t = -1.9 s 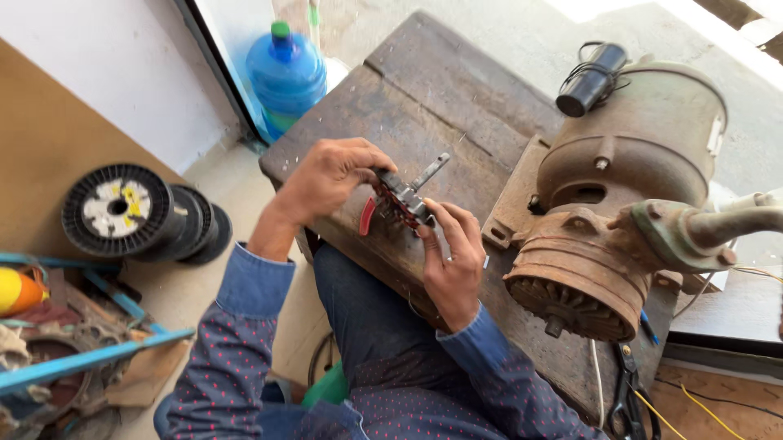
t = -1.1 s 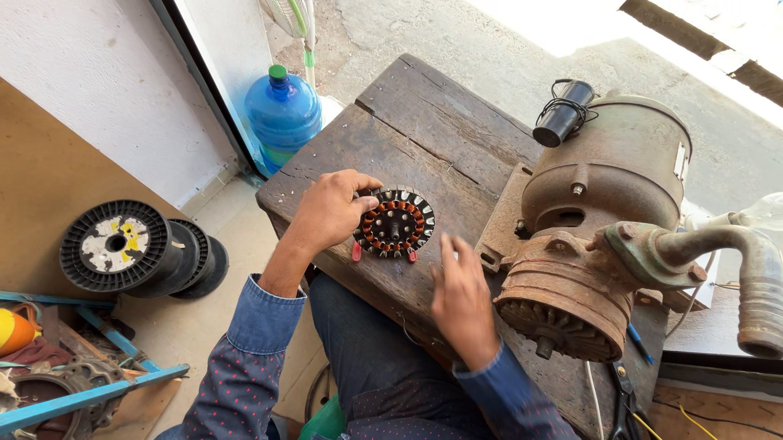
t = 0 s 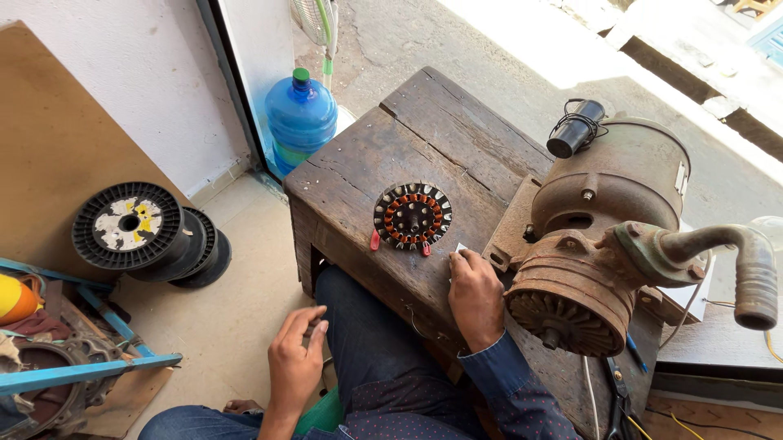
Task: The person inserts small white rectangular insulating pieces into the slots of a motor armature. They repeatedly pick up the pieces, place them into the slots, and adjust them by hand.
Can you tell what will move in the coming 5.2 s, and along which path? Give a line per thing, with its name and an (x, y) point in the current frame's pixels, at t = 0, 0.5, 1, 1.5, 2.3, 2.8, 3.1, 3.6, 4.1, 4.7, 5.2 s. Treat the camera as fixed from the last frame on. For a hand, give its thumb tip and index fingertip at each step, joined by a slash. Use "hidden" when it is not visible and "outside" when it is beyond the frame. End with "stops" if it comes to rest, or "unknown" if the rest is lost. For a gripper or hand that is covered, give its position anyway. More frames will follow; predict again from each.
small white insulating piece: hidden hidden (364, 315) (303, 327) (310, 337) (314, 346) (316, 344) (327, 344) (334, 334) (349, 323) (356, 311)
left hand: (324, 323)/(322, 309) (321, 377)/(319, 364) (340, 362)/(335, 341) (296, 332)/(290, 329) (307, 353)/(301, 347) (313, 357)/(307, 353) (315, 353)/(309, 350) (323, 350)/(321, 344) (329, 341)/(327, 336) (345, 333)/(343, 326) (349, 320)/(349, 313)
right hand: (455, 263)/(454, 253) (456, 267)/(447, 248) (368, 318)/(366, 302) (327, 322)/(324, 307) (325, 347)/(315, 335) (326, 349)/(322, 342) (325, 351)/(326, 340) (335, 345)/(337, 335) (343, 337)/(341, 330) (356, 329)/(355, 320) (363, 318)/(362, 303)

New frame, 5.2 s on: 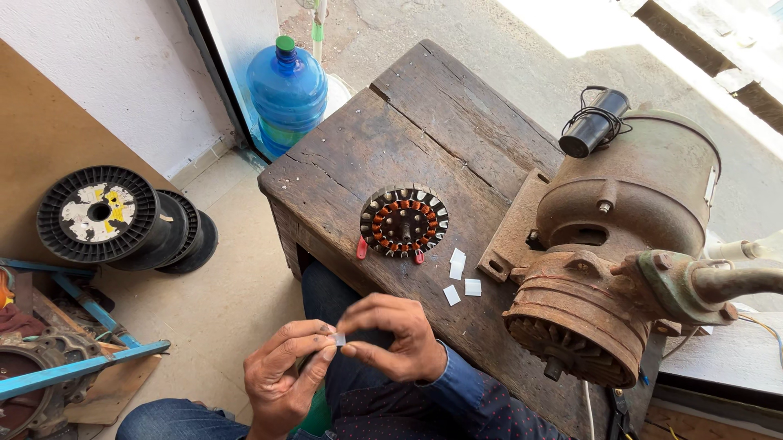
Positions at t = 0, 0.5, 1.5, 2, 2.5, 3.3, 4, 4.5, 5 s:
motor armature with copper windings and shaft: (404, 222) (404, 222) (405, 227) (402, 230) (400, 231) (403, 234) (402, 235) (403, 241) (406, 246)
small white insulating piece: (339, 340) (345, 328) (422, 214) (410, 228) (408, 232) (411, 234) hidden hidden hidden
left hand: (331, 347)/(330, 340) (339, 335)/(339, 330) (386, 201)/(389, 190) (386, 230)/(384, 211) (389, 236)/(387, 218) (392, 241)/(390, 222) (393, 246)/(392, 224) (395, 254)/(393, 229) (396, 259)/(395, 234)
right hand: (346, 350)/(344, 333) (348, 341)/(346, 319) (426, 219)/(429, 217) (412, 231)/(420, 229) (408, 235)/(416, 237) (412, 237)/(416, 242) (405, 246)/(413, 233) (408, 257)/(419, 222) (415, 254)/(428, 219)

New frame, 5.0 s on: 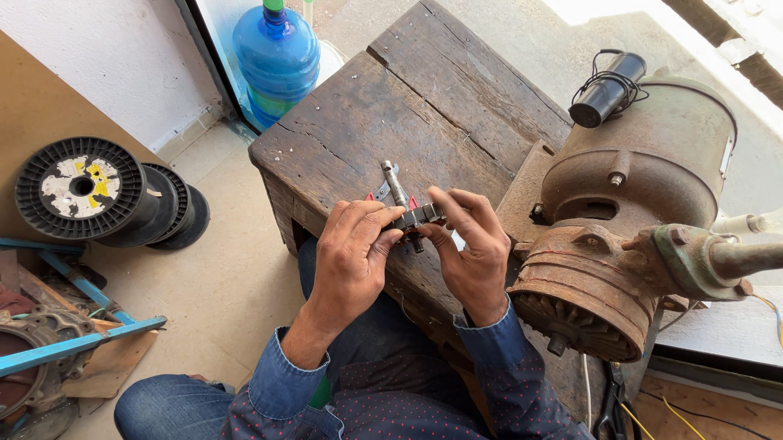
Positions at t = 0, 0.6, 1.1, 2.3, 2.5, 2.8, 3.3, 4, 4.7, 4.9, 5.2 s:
motor armature with copper windings and shaft: (409, 219) (413, 224) (413, 224) (415, 221) (413, 222) (411, 221) (404, 217) (411, 228) (422, 251) stops
left hand: (400, 232)/(398, 206) (414, 235)/(412, 208) (416, 238)/(413, 207) (407, 237)/(410, 207) (406, 244)/(409, 208) (409, 248)/(411, 210) (395, 237)/(402, 206) (403, 244)/(409, 214) (412, 288)/(411, 262) (414, 291)/(417, 266) (415, 289)/(424, 264)
right hand: (419, 227)/(433, 190) (421, 232)/(430, 204) (423, 231)/(428, 203) (415, 239)/(426, 226) (414, 240)/(423, 227) (413, 235)/(422, 223) (407, 233)/(411, 224) (423, 230)/(428, 211) (439, 272)/(448, 260) stops

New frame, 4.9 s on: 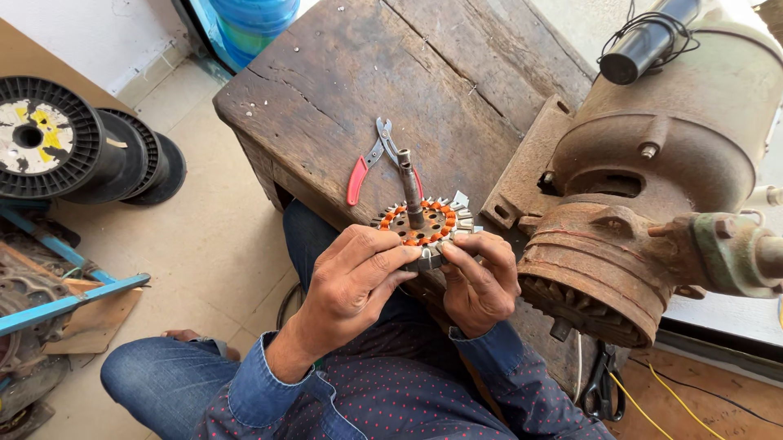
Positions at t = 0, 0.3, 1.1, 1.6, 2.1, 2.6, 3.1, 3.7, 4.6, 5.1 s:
motor armature with copper windings and shaft: (421, 231) (423, 234) (421, 233) (421, 229) (420, 222) (415, 213) stops
small white insulating piece: (428, 251) (432, 248) (432, 249) (431, 243) (427, 217) hidden hidden hidden hidden hidden
left hand: (409, 273)/(414, 250) (410, 272)/(422, 247) (409, 271)/(420, 246) (408, 267)/(421, 239) (405, 246)/(418, 215) (404, 227)/(412, 201) (411, 231)/(411, 205) (410, 223)/(413, 204) stops
right hand: (434, 257)/(447, 246) (434, 254)/(447, 245) (431, 256)/(447, 243) (430, 254)/(448, 236) (427, 234)/(445, 207) (420, 219)/(437, 192) stops

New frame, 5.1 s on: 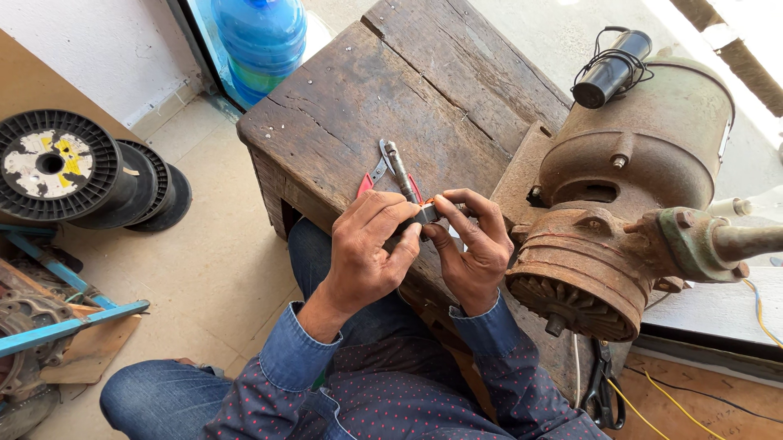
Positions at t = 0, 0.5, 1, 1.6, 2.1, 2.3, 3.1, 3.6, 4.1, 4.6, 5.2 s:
motor armature with copper windings and shaft: (417, 215) (416, 214) (417, 211) (417, 213) (412, 216) (415, 215) (425, 226) (419, 204) (406, 188) stops
left hand: (415, 225)/(415, 207) (413, 222)/(414, 202) (414, 221)/(414, 198) (416, 226)/(420, 203) (409, 229)/(406, 206) (413, 231)/(412, 206) (428, 253)/(423, 223) (412, 208)/(404, 193) (388, 174)/(378, 162) (369, 190)/(356, 163) (308, 301)/(304, 283)
right hand: (421, 227)/(439, 198) (421, 221)/(437, 194) (422, 220)/(436, 189) (423, 223)/(439, 193) (418, 224)/(433, 197) (422, 224)/(436, 196) (434, 245)/(451, 221) (427, 241)/(461, 206) (442, 252)/(458, 219) (455, 234)/(458, 212) (454, 228)/(451, 219)

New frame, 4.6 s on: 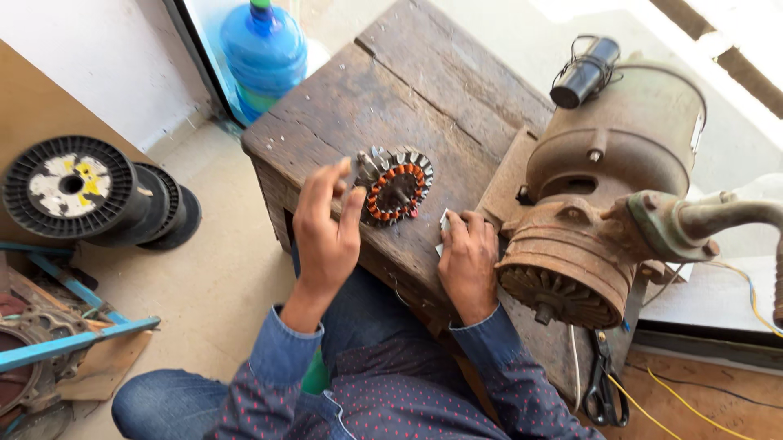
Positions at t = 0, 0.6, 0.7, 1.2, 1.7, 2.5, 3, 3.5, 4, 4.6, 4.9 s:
small white insulating piece: (445, 225) (443, 226) (421, 241) (289, 328) (286, 322) (284, 331) (287, 339) (297, 344) (307, 337) (316, 314) (319, 310)
left hand: (360, 188)/(346, 164) (308, 300)/(304, 283) (314, 312)/(310, 295) (288, 331)/(286, 321) (285, 329)/(280, 322) (287, 346)/(277, 342) (288, 347)/(279, 350) (297, 351)/(288, 351) (305, 341)/(300, 337) (312, 322)/(309, 321) (315, 319)/(313, 316)
right hand: (447, 233)/(449, 211) (445, 226)/(442, 217) (432, 229)/(429, 222) (296, 328)/(291, 319) (295, 326)/(291, 314) (298, 339)/(292, 328) (302, 346)/(296, 336) (309, 345)/(303, 336) (316, 339)/(315, 331) (326, 332)/(319, 303) (321, 327)/(315, 300)

